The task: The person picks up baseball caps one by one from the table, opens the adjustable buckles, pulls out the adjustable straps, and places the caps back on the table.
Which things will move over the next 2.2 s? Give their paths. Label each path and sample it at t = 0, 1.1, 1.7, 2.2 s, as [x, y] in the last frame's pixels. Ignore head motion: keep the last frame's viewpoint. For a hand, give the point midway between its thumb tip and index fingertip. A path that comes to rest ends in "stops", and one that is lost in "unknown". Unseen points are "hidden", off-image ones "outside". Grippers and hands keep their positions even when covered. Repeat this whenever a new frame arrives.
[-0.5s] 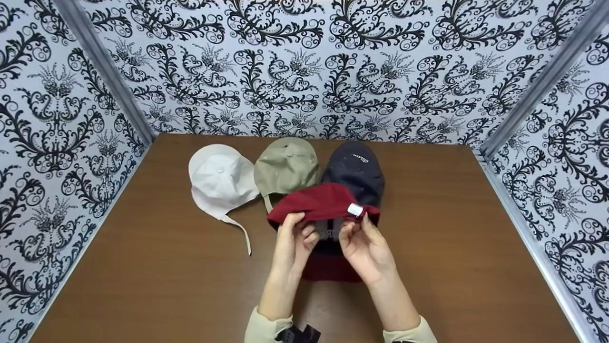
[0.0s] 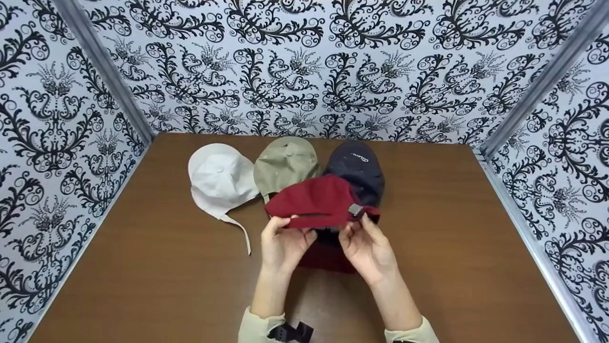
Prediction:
dark red baseball cap: [323, 215] [328, 236] [330, 253] [346, 247]
left hand: [295, 224] [332, 225] [337, 231] [306, 222]
right hand: [365, 218] [350, 225] [347, 226] [370, 231]

